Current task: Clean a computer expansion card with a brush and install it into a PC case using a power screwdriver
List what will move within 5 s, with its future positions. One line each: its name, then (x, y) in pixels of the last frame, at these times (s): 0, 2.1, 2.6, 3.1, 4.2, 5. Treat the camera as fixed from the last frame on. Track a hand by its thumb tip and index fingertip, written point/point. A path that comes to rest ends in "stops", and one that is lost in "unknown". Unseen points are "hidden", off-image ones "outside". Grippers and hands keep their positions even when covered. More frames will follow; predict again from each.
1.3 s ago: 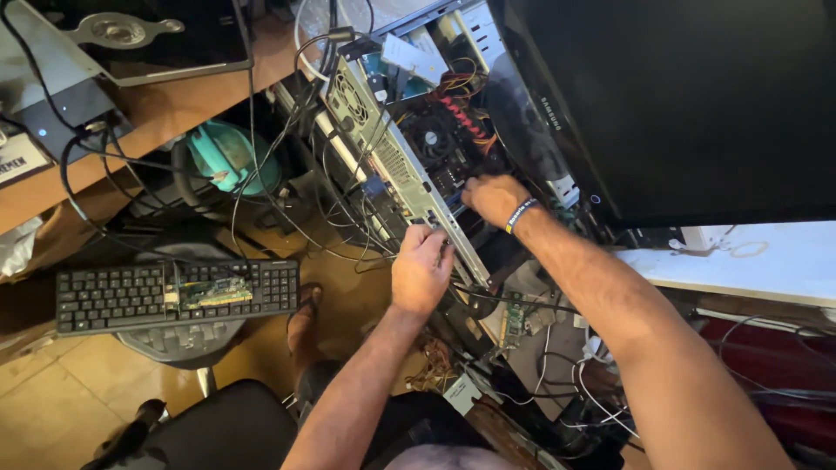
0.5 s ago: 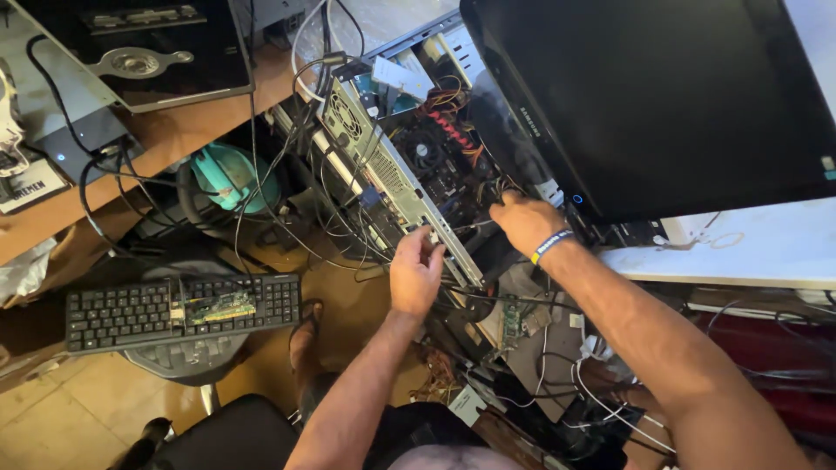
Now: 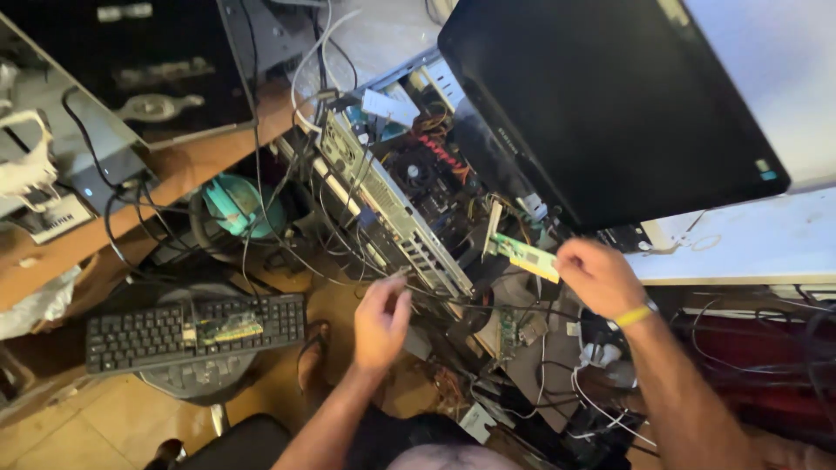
green expansion card with metal bracket: (522, 255) outside outside hidden hidden hidden
green network card with white label: (508, 332) (508, 332) (508, 332) (508, 332) (515, 340) (554, 422)
right hand: (556, 266)/(556, 265) outside outside (597, 302)/(580, 293) (515, 364)/(512, 374) (559, 440)/(560, 445)

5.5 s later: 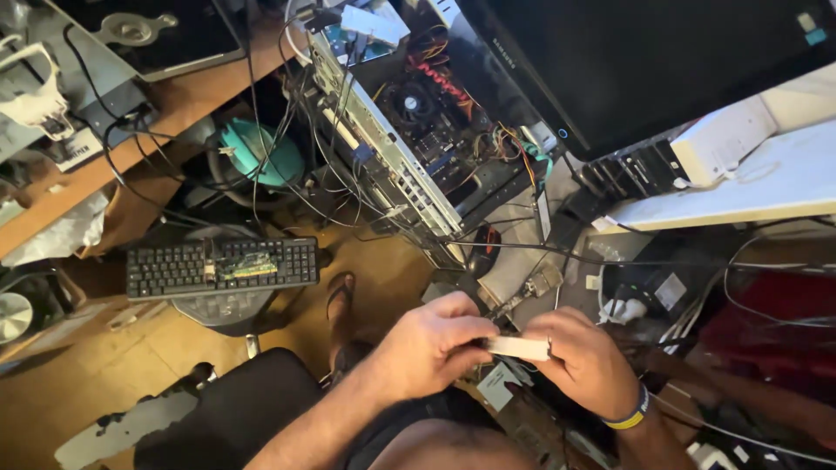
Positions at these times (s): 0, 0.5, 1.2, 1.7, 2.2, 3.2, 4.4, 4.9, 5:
green network card with white label: (515, 345) (465, 298) (475, 156) (465, 170) (462, 180) (430, 186) (421, 189) (439, 184) (442, 176)
left hand: (492, 354)/(497, 336) (440, 318)/(446, 304) (393, 297)/(389, 273) (393, 272)/(390, 252) (411, 256)/(409, 242) (414, 226)/(413, 218) (411, 210)/(412, 202) (420, 199)/(418, 206) (422, 204)/(421, 210)
right hand: (528, 348)/(529, 343) (475, 309)/(469, 298) (488, 158)/(479, 148) (472, 167)/(472, 163) (464, 180)/(464, 172) (436, 177)/(433, 173) (419, 180)/(422, 189) (447, 196)/(440, 181) (457, 174)/(454, 157)

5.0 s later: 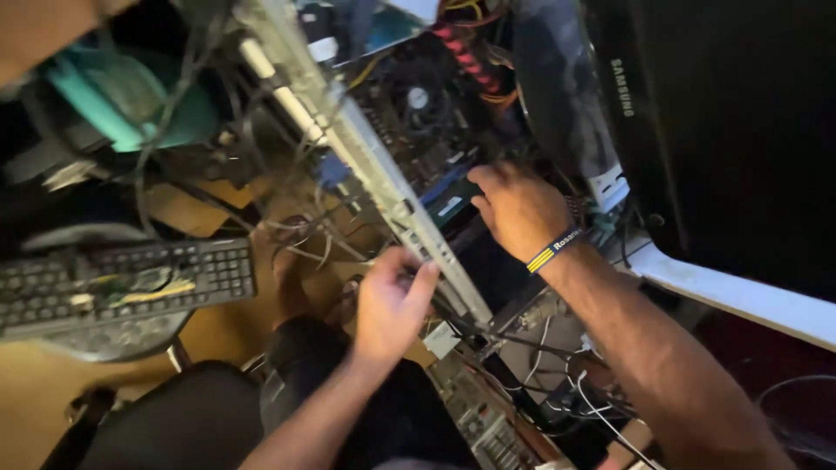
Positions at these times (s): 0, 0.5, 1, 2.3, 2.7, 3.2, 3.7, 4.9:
left hand: (434, 268)/(430, 269) (439, 276)/(435, 259) (434, 262)/(432, 265) (437, 261)/(430, 274) (436, 255)/(433, 270) (442, 257)/(439, 264) (435, 255)/(427, 278) (437, 268)/(421, 283)
right hand: (474, 204)/(471, 177) (483, 199)/(482, 189) (464, 210)/(479, 186) (444, 220)/(475, 191) (441, 215)/(472, 194) (479, 199)/(480, 188) (470, 206)/(482, 192) (448, 220)/(480, 187)

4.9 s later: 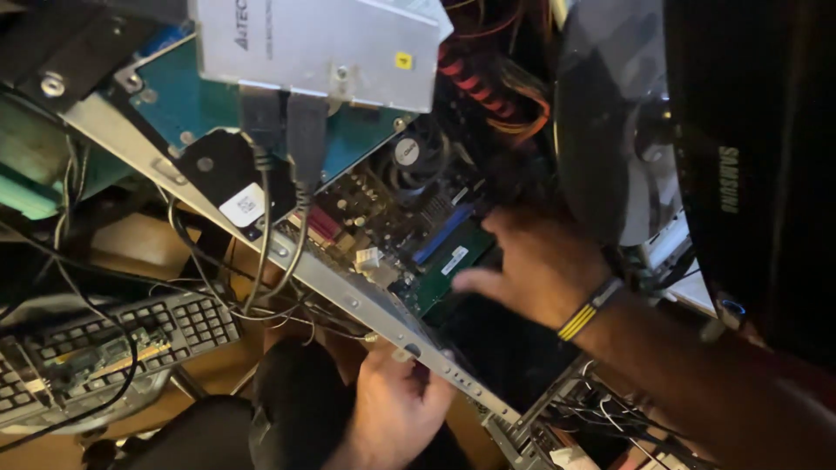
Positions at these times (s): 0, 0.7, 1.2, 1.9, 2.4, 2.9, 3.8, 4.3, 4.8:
green network card with white label: (452, 264) (447, 262) (440, 337) (441, 336) (442, 333) (440, 330) hidden hidden hidden
left hand: (445, 360)/(427, 377) (441, 369)/(426, 379) (444, 364)/(429, 349) (445, 365)/(431, 342) (451, 371)/(428, 337) (448, 366)/(428, 341) outside unknown
right hand: (451, 284)/(486, 230) (440, 284)/(481, 229) (439, 349)/(447, 334) (446, 349)/(454, 333) (446, 342)/(456, 335) (441, 341)/(450, 330) outside unknown

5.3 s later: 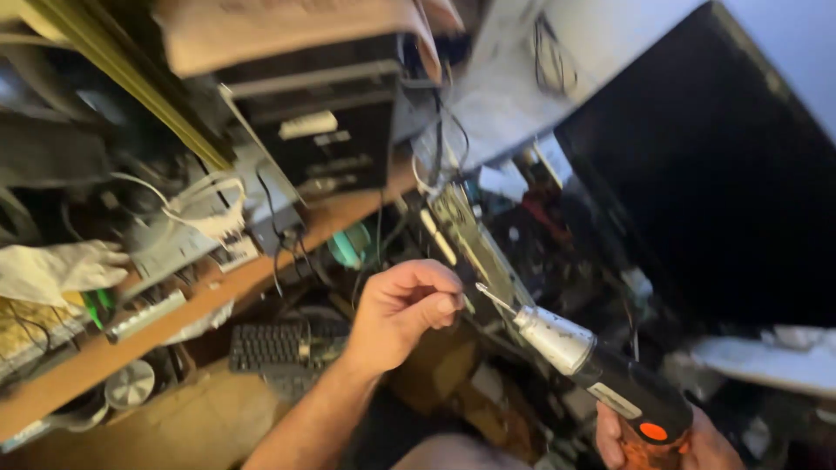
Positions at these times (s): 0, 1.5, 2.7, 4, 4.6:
orange and black power screwdriver: (617, 389) hidden (587, 409) (572, 378) (589, 375)
left hand: (451, 301)/(452, 292) (517, 289)/(525, 301) (519, 303)/(529, 308) (517, 313)/(525, 315) (521, 312)/(526, 314)

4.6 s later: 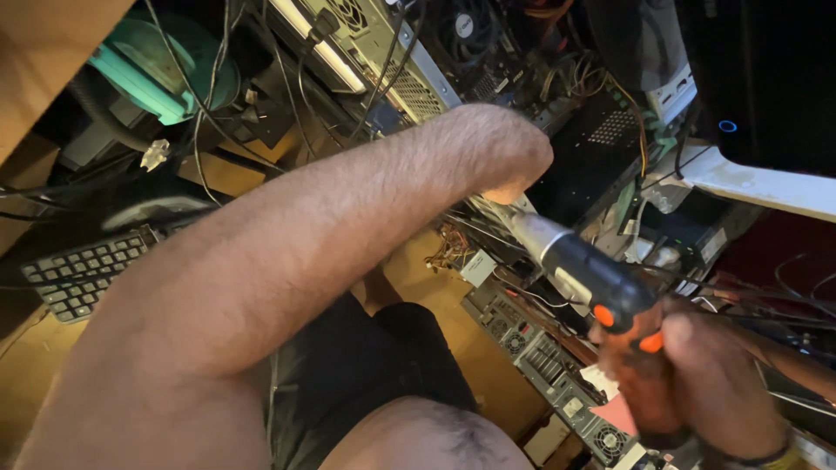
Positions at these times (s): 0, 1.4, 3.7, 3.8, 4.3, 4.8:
orange and black power screwdriver: (601, 287) (613, 268) hidden hidden hidden hidden
left hand: (493, 195)/(498, 191) (501, 201)/(503, 193) (227, 397)/(211, 344) (244, 391)/(234, 340) (305, 278)/(303, 253) (426, 204)/(418, 188)
right hand: (678, 316)/(605, 328) (674, 273)/(614, 279) unknown

